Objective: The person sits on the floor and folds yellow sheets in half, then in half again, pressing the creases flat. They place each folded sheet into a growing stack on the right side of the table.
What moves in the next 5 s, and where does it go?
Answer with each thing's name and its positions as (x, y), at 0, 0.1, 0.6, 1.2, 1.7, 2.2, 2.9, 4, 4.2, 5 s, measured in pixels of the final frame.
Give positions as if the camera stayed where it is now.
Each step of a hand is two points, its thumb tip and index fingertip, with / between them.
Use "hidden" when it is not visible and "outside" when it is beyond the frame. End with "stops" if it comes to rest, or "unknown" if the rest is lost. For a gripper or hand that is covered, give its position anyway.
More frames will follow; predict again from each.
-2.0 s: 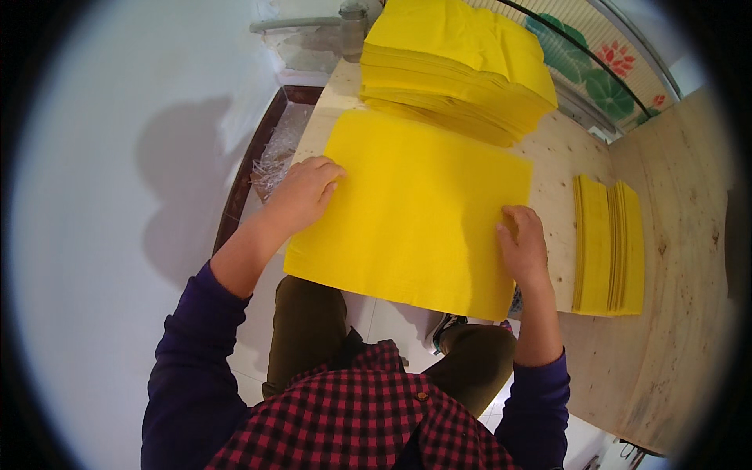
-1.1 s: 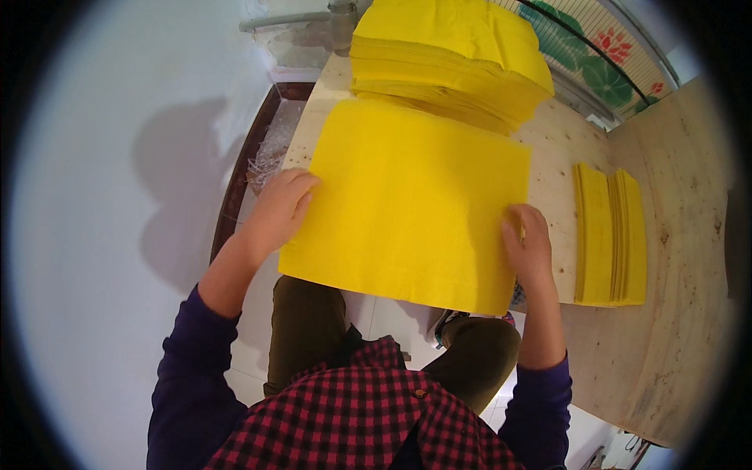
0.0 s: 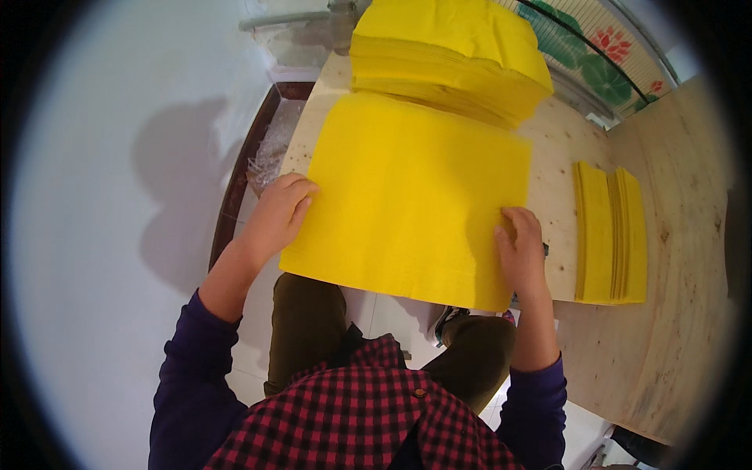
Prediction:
left hand: (305, 201)/(315, 193) (304, 196)/(313, 187) (305, 207)/(314, 197) (308, 202)/(318, 196) (289, 227)/(297, 210) (291, 232)/(297, 220) (291, 229)/(295, 222) (284, 208)/(286, 182) (299, 219)/(297, 190) (300, 223)/(298, 194)
right hand: (501, 231)/(508, 213) (505, 226)/(511, 209) (497, 243)/(503, 224) (492, 233)/(500, 213) (507, 260)/(512, 239) (497, 285)/(502, 267) (493, 278)/(498, 264) (534, 263)/(530, 246) (525, 266)/(523, 258) (514, 269)/(514, 275)

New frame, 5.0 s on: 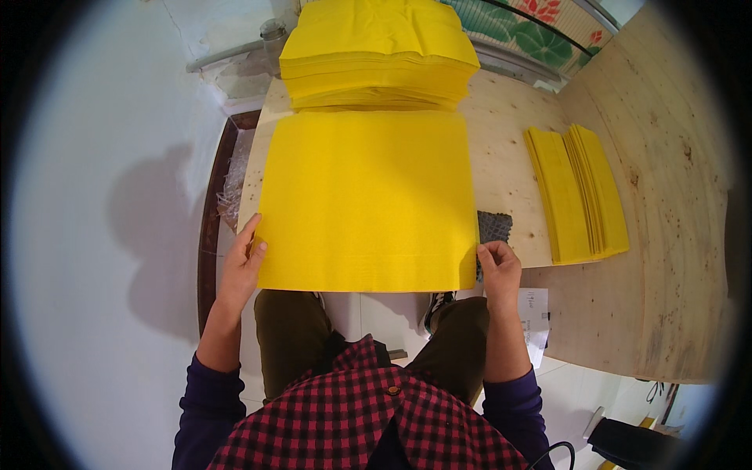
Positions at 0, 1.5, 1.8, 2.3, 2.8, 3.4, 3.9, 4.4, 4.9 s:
thin stack of flat yellow sheets: (368, 196) (363, 196) (362, 196) (366, 197) (370, 199) (374, 195) (378, 194) (382, 194) (391, 192)
left hand: (265, 242)/(259, 217) (351, 260)/(331, 216) (274, 245)/(253, 220) (268, 241)/(257, 221) (293, 250)/(296, 218) (416, 266)/(430, 252) (414, 271)/(433, 248) (414, 276)/(432, 250) (411, 281)/(432, 253)
right hand: (479, 245)/(480, 251) (422, 271)/(439, 224) unknown

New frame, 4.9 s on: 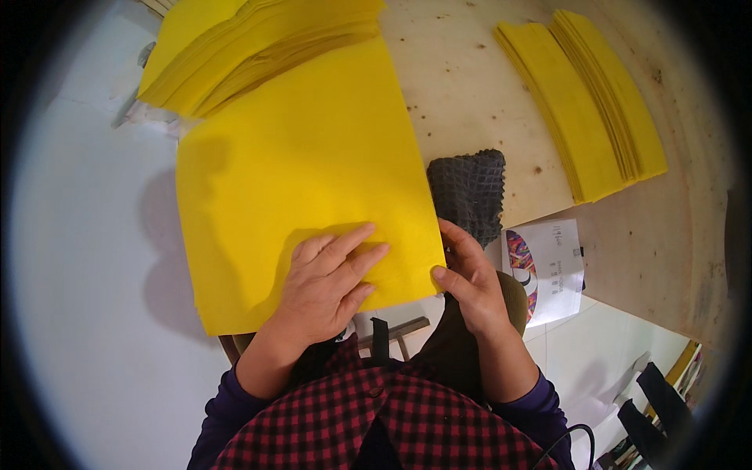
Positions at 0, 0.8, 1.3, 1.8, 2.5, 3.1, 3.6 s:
thin stack of flat yellow sheets: (304, 183) (303, 182) (296, 188) (293, 187) (291, 189) stops
left hand: (366, 289)/(383, 248) (368, 290)/(380, 249) (373, 290)/(380, 246) (363, 268)/(373, 234) (353, 260)/(366, 234) (356, 262)/(366, 237) (361, 268)/(368, 235)
right hand: (433, 271)/(437, 223) (436, 254)/(441, 208) (429, 255)/(427, 229) (424, 232)/(417, 217) (472, 200)/(474, 189) (432, 248)/(434, 237) (433, 241)/(439, 232)

